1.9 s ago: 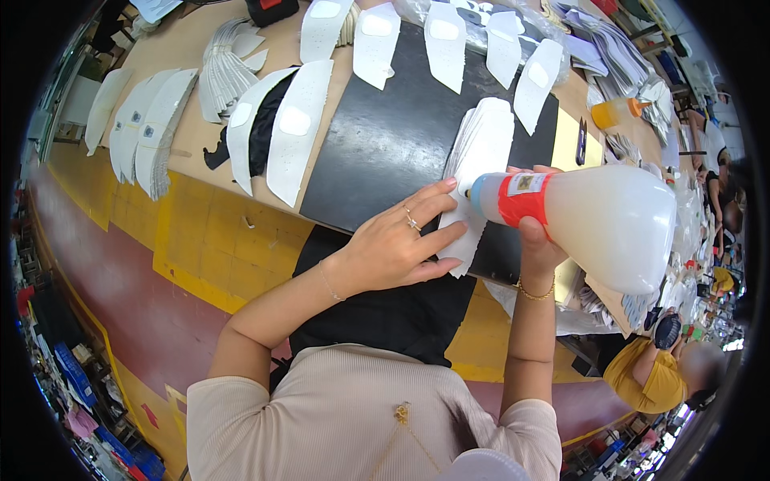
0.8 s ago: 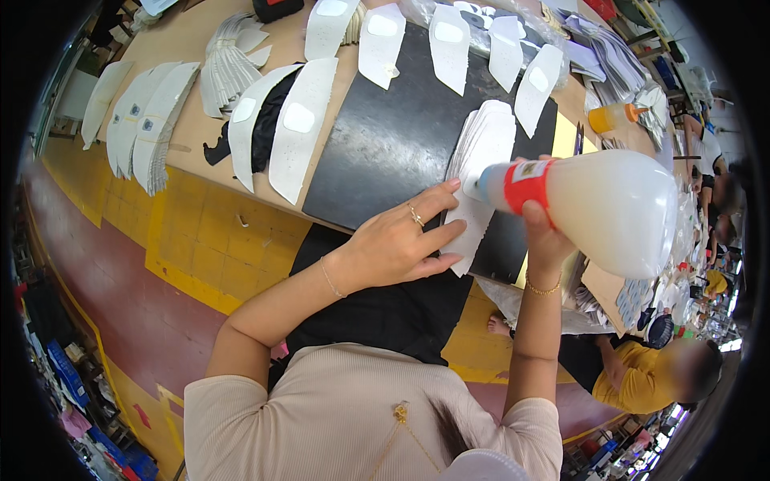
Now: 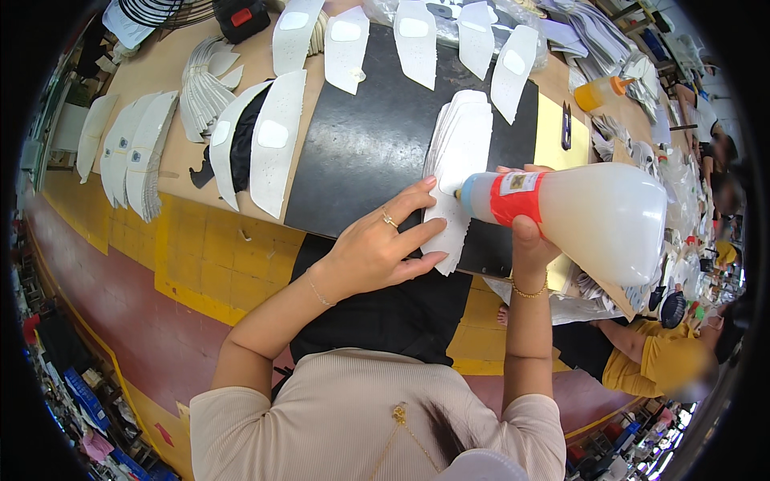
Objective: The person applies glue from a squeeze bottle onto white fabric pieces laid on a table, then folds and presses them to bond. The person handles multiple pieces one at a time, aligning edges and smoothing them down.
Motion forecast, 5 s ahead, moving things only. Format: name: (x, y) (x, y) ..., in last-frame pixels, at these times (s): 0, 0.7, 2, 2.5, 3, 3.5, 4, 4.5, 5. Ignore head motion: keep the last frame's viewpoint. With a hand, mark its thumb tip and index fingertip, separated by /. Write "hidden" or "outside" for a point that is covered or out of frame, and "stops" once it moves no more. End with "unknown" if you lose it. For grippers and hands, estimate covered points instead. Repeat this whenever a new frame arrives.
glue squeeze bottle with red label: (568, 214) (630, 254) (587, 119) (547, 93) (579, 164) (547, 115) (561, 129) (580, 155) (618, 186)
white fabric piece: (460, 176) (466, 175) hidden hidden (551, 101) stops
left hand: (437, 254)/(439, 227) (441, 231)/(434, 205) (427, 269)/(448, 224) (429, 270)/(452, 225) (432, 267)/(451, 225) (436, 266)/(448, 221) (437, 266)/(444, 221) (436, 265)/(446, 222) (431, 251)/(432, 214)
right hand: (500, 221)/(536, 162) (653, 281)/(641, 229) (532, 125)/(544, 106) (471, 119)/(494, 88) (510, 172)/(535, 142) (461, 143)/(487, 112) (470, 154)/(495, 119) (503, 164)/(534, 133) (624, 198)/(606, 153)

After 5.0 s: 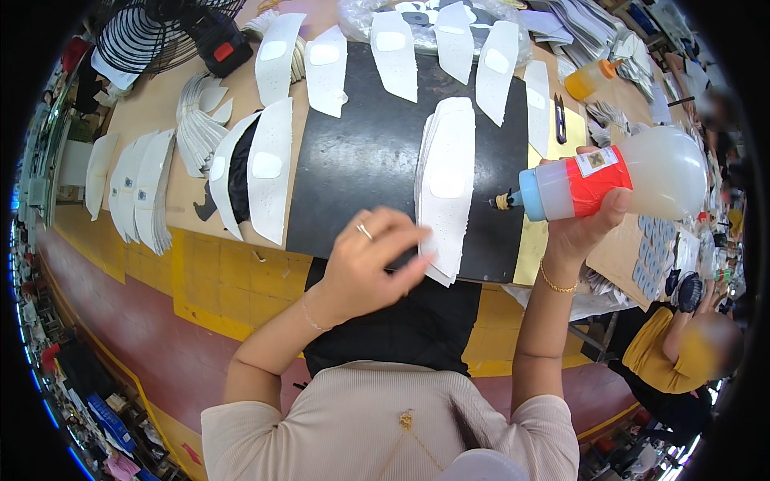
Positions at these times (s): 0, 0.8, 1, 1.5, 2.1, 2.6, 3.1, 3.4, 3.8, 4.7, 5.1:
glue squeeze bottle with red label: (616, 179) (595, 140) (627, 193) (663, 290) (602, 175) (543, 146) (564, 218) (541, 228) (562, 193) (616, 214) (636, 246)
white fabric piece: (448, 184) (448, 184) (452, 184) (609, 174) hidden hidden hidden hidden hidden hidden (568, 202)
white fabric piece: hidden hidden hidden (445, 191) (445, 191) (445, 191) (445, 191) (445, 191) (445, 191) (448, 194) (448, 220)
left hand: (429, 265)/(425, 229) (440, 230)/(416, 210) (440, 230)/(419, 228) (617, 171)/(595, 142) (435, 278)/(449, 251) (434, 282)/(445, 252) (439, 278)/(448, 252) (439, 277)/(446, 250) (443, 281)/(449, 252) (436, 243)/(425, 201) (435, 218)/(441, 184)
right hand: (622, 192)/(601, 144) (571, 146)/(564, 130) (631, 211)/(611, 172) (670, 321)/(654, 260) (556, 189)/(574, 149) (459, 178)/(486, 140) (482, 239)/(506, 182) (446, 237)/(479, 170) (457, 208)/(487, 160) (587, 225)/(602, 163) (644, 272)/(619, 204)

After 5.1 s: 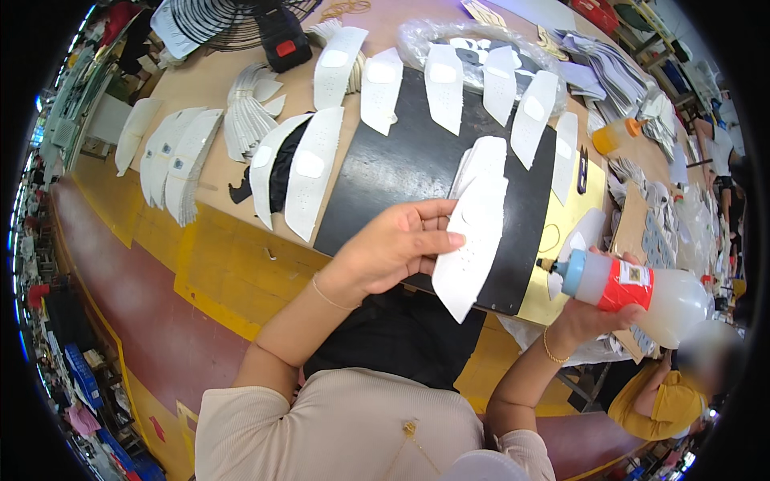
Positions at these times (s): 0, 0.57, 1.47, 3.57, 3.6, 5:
glue squeeze bottle with red label: (635, 292) (631, 295) (550, 131) (562, 180) (561, 172) (634, 277)
white fabric piece: (472, 244) (386, 145) (385, 153) stops
white fabric piece: (486, 161) (486, 161) (486, 161) (486, 161) (486, 161) (460, 205)
left hand: (460, 242)/(468, 213) (377, 156)/(362, 117) (455, 298)/(469, 258) (451, 300)/(468, 263) (451, 299)/(468, 263) (476, 178)/(474, 124)
right hand: (640, 315)/(625, 253) (636, 316)/(618, 257) (495, 152)/(511, 135) (485, 198)/(512, 167) (484, 193)/(509, 163) (639, 297)/(619, 248)

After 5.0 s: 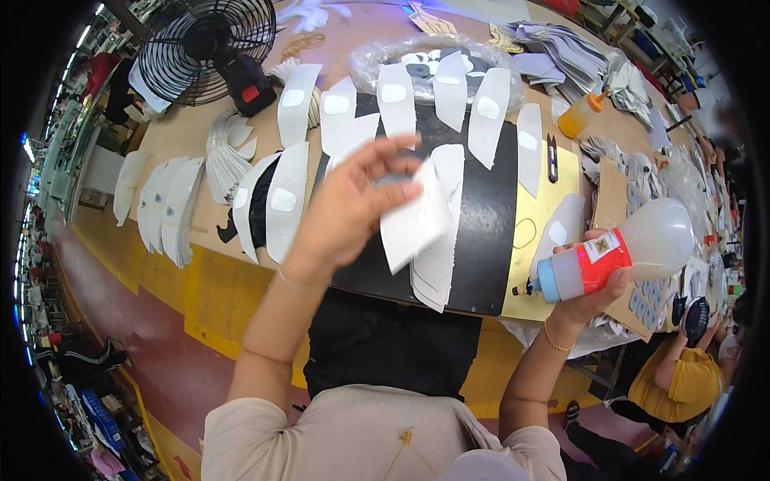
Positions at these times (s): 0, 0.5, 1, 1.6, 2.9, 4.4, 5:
glue squeeze bottle with red label: (617, 254) (610, 249) (597, 220) (512, 131) (493, 134) (632, 232) (628, 239)
white fabric piece: (415, 216) (430, 29) (437, 70) stops
white fabric piece: (440, 247) (440, 247) (440, 247) (440, 247) (440, 247) (441, 205) (400, 24)
left hand: (420, 189)/(416, 136) (421, 30)/(405, 9) (406, 195)/(408, 168) (433, 292)/(433, 254) (431, 289)/(436, 253) (434, 238)/(425, 206) (385, 21)/outside
right hand: (625, 273)/(597, 228) (618, 273)/(586, 229) (599, 239)/(576, 195) (464, 154)/(477, 135) (434, 174)/(451, 146) (647, 253)/(620, 193) (639, 256)/(604, 203)

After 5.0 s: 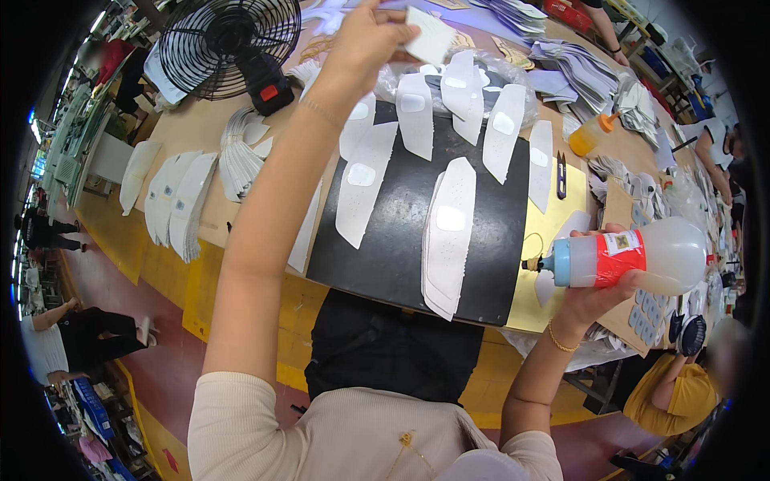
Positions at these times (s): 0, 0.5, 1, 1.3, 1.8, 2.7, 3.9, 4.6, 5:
glue squeeze bottle with red label: (632, 259) (614, 223) (520, 142) (503, 134) (477, 140) (527, 152) (591, 225) (569, 180) (501, 144)
white fabric piece: (428, 36) (386, 83) stops
white fabric piece: (450, 224) (450, 224) (450, 224) (450, 224) (450, 224) (450, 224) (474, 189) (475, 113) (475, 113)
left hand: (414, 32)/(403, 2) (379, 109)/(367, 80) (443, 298)/(451, 261) (444, 298)/(450, 263) (444, 298)/(444, 263) (442, 297)/(445, 265) (483, 150)/(478, 150) (478, 144)/(476, 117) (431, 306)/(437, 280)
right hand: (642, 275)/(610, 223) (606, 232)/(599, 196) (470, 168)/(483, 149) (453, 168)/(470, 145) (426, 182)/(441, 156) (470, 182)/(488, 159) (604, 238)/(561, 213) (532, 195)/(541, 174) (450, 176)/(465, 154)

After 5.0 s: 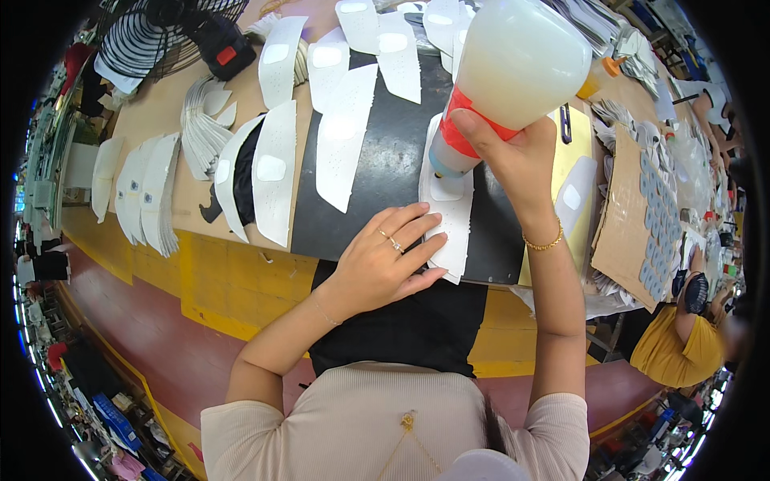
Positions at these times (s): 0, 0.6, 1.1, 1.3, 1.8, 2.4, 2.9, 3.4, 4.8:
glue squeeze bottle with red label: (508, 82) (508, 107) (512, 88) (518, 86) (550, 129) (563, 174) (560, 136) (636, 197) (545, 114)
left hand: (434, 268)/(440, 239) (438, 267)/(442, 239) (438, 267)/(442, 238) (438, 267)/(442, 238) (438, 268)/(441, 239) (439, 267)/(442, 238) (434, 253)/(439, 230) (448, 126)/(447, 106) (427, 266)/(438, 234)
right hand: (448, 120)/(464, 94) (429, 164)/(447, 132) (447, 137)/(465, 106) (452, 132)/(473, 102) (483, 160)/(507, 128) (467, 197)/(486, 159) (498, 162)/(527, 127) (649, 210)/(622, 159) (471, 155)/(494, 118)

